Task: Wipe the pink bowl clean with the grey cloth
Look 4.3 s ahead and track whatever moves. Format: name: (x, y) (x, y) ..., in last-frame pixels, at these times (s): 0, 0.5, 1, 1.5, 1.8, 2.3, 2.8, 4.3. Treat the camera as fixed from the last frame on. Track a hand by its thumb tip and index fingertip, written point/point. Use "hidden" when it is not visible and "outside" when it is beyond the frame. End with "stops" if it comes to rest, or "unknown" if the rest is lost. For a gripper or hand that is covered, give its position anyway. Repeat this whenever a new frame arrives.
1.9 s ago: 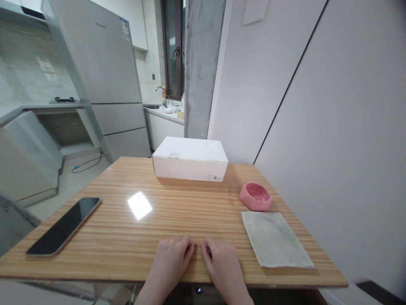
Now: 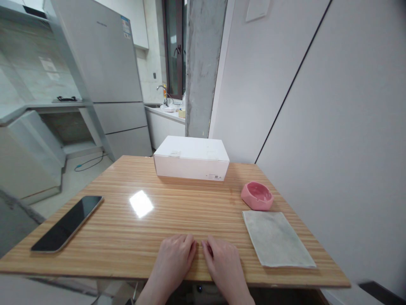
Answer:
pink bowl: (258, 196) (258, 196) (264, 195) (185, 181) (153, 179) (153, 180) (151, 183) (151, 183)
grey cloth: (277, 238) (277, 238) (277, 238) (277, 238) (277, 238) (277, 238) (276, 245) (120, 239)
left hand: (191, 241)/(191, 250) (260, 207)/(256, 197) (276, 206)/(267, 185) (195, 186)/(191, 167) (163, 179)/(155, 167) (164, 181)/(155, 169) (205, 213)/(209, 197) (177, 221)/(175, 228)
right hand: (206, 243)/(206, 254) (209, 244)/(206, 252) (210, 254)/(206, 257) (208, 242)/(207, 252) (206, 241)/(207, 252) (277, 224)/(283, 220) (278, 225)/(279, 226) (217, 231)/(218, 239)

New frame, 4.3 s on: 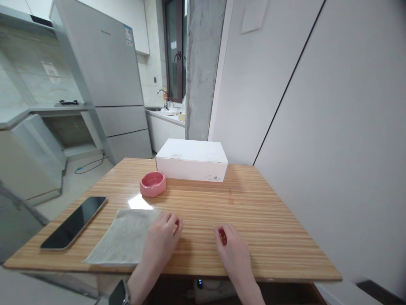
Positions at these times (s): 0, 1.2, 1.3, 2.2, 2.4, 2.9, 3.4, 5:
left hand: (179, 219)/(177, 226) (188, 232)/(186, 242) stops
right hand: (217, 229)/(218, 237) (212, 234)/(213, 243) stops

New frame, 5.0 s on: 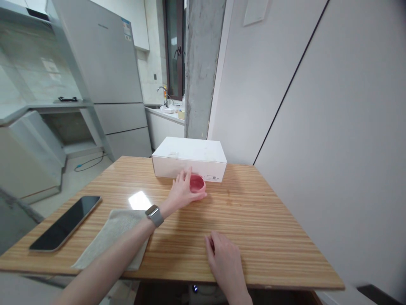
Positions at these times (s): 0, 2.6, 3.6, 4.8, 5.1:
pink bowl: hidden (196, 199) (193, 205) (200, 192) (190, 207)
grey cloth: (114, 235) (206, 186) (203, 193) (214, 188) (203, 199)
right hand: (208, 236)/(210, 248) (207, 207)/(199, 190) (201, 213)/(191, 202) (206, 205)/(197, 193) (196, 223)/(188, 206)

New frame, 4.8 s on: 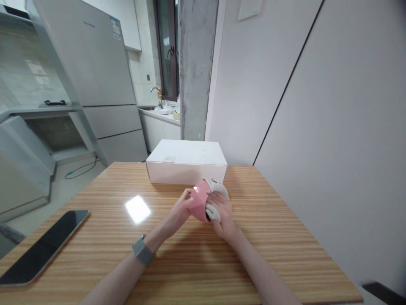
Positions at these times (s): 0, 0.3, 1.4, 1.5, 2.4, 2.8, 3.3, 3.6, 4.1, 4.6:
pink bowl: (200, 201) (189, 218) (194, 215) (197, 212) (195, 217) (196, 211) (197, 215) stops
grey cloth: (216, 197) (205, 210) (208, 206) stops
right hand: (208, 215)/(197, 202) (198, 238)/(187, 218) (205, 228)/(194, 220) (209, 223)/(198, 217) (206, 227)/(198, 224) (205, 225)/(196, 217) (207, 220)/(198, 219) (205, 222)/(196, 220) (207, 221)/(199, 222) (207, 228)/(196, 216)

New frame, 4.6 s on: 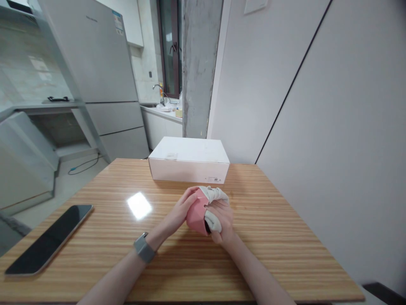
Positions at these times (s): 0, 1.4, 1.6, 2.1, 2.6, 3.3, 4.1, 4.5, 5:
pink bowl: (198, 213) (207, 206) (206, 206) (205, 209) (206, 208) (191, 194) (200, 195) (205, 207) (203, 198)
grey cloth: (214, 203) (223, 199) (222, 199) (221, 200) (222, 200) (221, 190) (215, 195) (216, 189) (218, 189)
left hand: (197, 193)/(202, 189) (208, 214)/(206, 183) (198, 195)/(203, 183) (206, 208)/(205, 187) (201, 199)/(202, 185) (180, 181)/(190, 178) (200, 197)/(188, 182) (204, 220)/(203, 189) (202, 198)/(194, 185)
right hand: (210, 225)/(198, 213) (221, 207)/(212, 212) (218, 209)/(209, 211) (217, 209)/(211, 215) (217, 205)/(213, 210) (231, 187)/(225, 182) (217, 191)/(210, 185) (221, 188)/(213, 186) (220, 192)/(215, 183)

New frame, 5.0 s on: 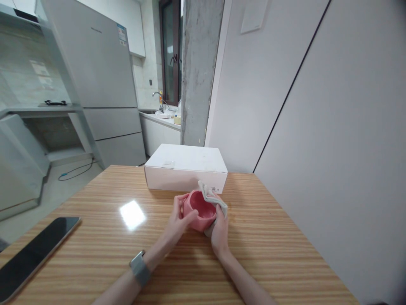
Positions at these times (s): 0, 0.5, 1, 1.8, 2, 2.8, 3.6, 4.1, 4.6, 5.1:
pink bowl: (200, 210) (201, 213) (206, 209) (197, 204) (203, 209) (202, 204) (199, 206) (198, 209) (204, 211) (192, 204)
grey cloth: (215, 201) (212, 196) (218, 195) (213, 195) (217, 197) (216, 195) (213, 197) (212, 196) (213, 192) (208, 199)
left hand: (199, 210)/(191, 196) (198, 216)/(195, 197) (192, 201)/(190, 200) (195, 206)/(187, 192) (190, 200)/(191, 196) (192, 200)/(192, 191) (189, 199)/(192, 194) (192, 203)/(191, 196) (195, 209)/(196, 197) (200, 213)/(185, 192)
right hand: (217, 204)/(213, 193) (218, 200)/(211, 193) (223, 198)/(217, 192) (216, 206)/(212, 195) (224, 202)/(218, 195) (221, 200)/(216, 191) (217, 204)/(213, 194) (216, 205)/(213, 193) (224, 196)/(215, 191) (210, 210)/(209, 196)

